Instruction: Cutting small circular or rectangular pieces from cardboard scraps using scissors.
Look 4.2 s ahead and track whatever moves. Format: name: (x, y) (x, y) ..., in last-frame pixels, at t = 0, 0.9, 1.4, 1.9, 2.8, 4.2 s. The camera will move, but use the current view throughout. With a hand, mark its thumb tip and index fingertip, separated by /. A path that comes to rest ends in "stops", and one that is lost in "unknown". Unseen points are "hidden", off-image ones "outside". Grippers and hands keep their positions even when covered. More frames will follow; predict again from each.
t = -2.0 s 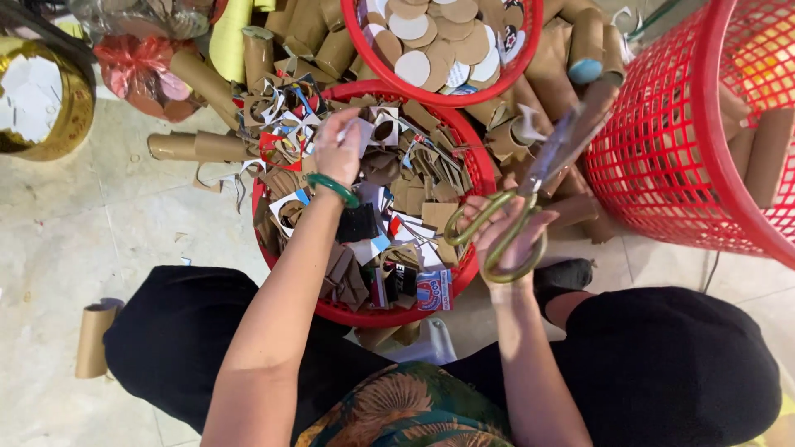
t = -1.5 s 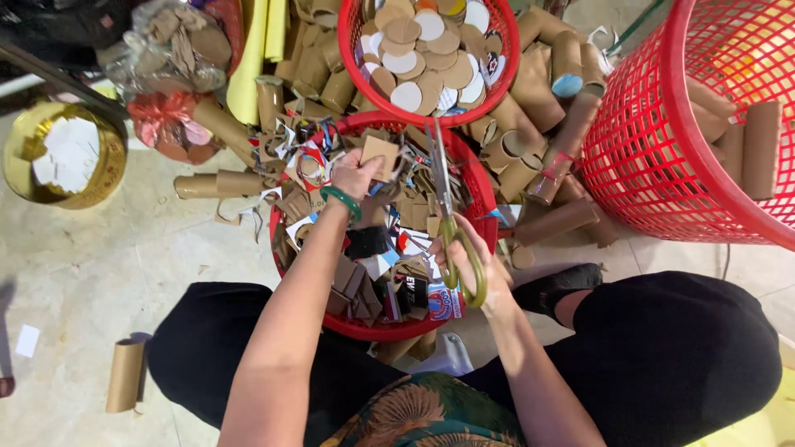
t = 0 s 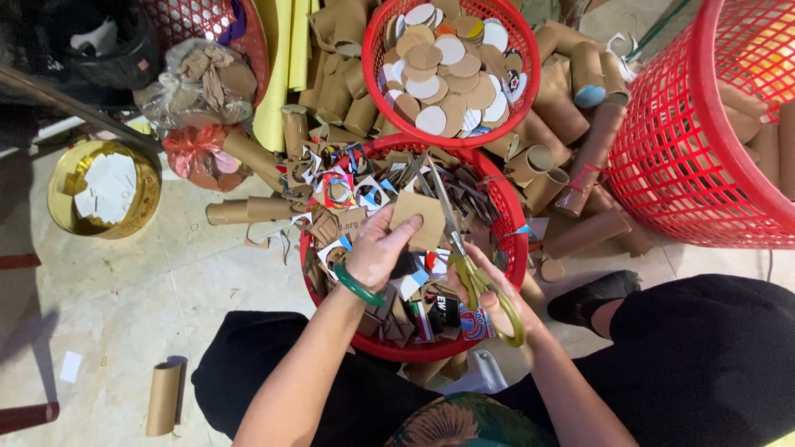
left hand: (416, 220)/(422, 208) (409, 220)/(402, 199) (414, 222)/(403, 203) (412, 219)/(406, 203) (409, 206)/(398, 197) (425, 229)/(427, 218)
right hand: (495, 302)/(455, 246) (485, 297)/(460, 256) (493, 304)/(451, 253) (489, 302)/(458, 254) (478, 301)/(454, 258) (488, 296)/(446, 257)

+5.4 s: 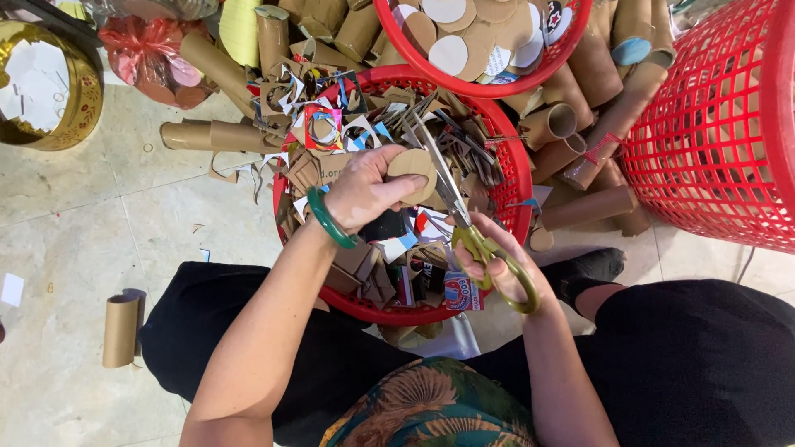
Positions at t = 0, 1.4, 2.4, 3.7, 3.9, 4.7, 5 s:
large scissors with olive-gold handles: (465, 221) (468, 212) (487, 205) (453, 222) (454, 225) stops
small brown cardboard piece: hidden hidden (400, 186) (411, 173) (415, 186) (408, 175) (414, 179)
left hand: (422, 181)/(425, 170) (408, 162)/(409, 152) (398, 208)/(383, 194) (413, 169)/(411, 148) (415, 178)/(417, 155) (416, 169)/(412, 151) (415, 168)/(408, 149)
right hand: (500, 267)/(447, 223) (494, 256)/(453, 213) (489, 223)/(474, 203) (469, 280)/(443, 214) (488, 289)/(453, 210) (485, 287)/(441, 220) (491, 296)/(443, 214)

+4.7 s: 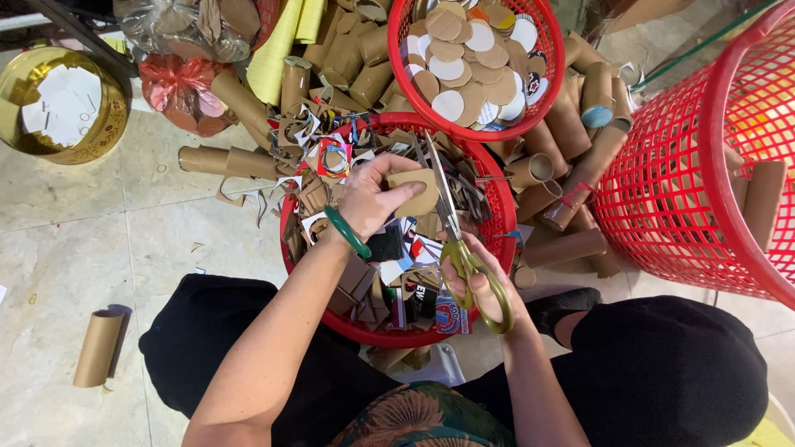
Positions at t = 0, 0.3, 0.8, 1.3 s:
left hand: (420, 188)/(418, 173) (419, 187)/(414, 171) (414, 176)/(398, 162) (416, 178)/(409, 162)

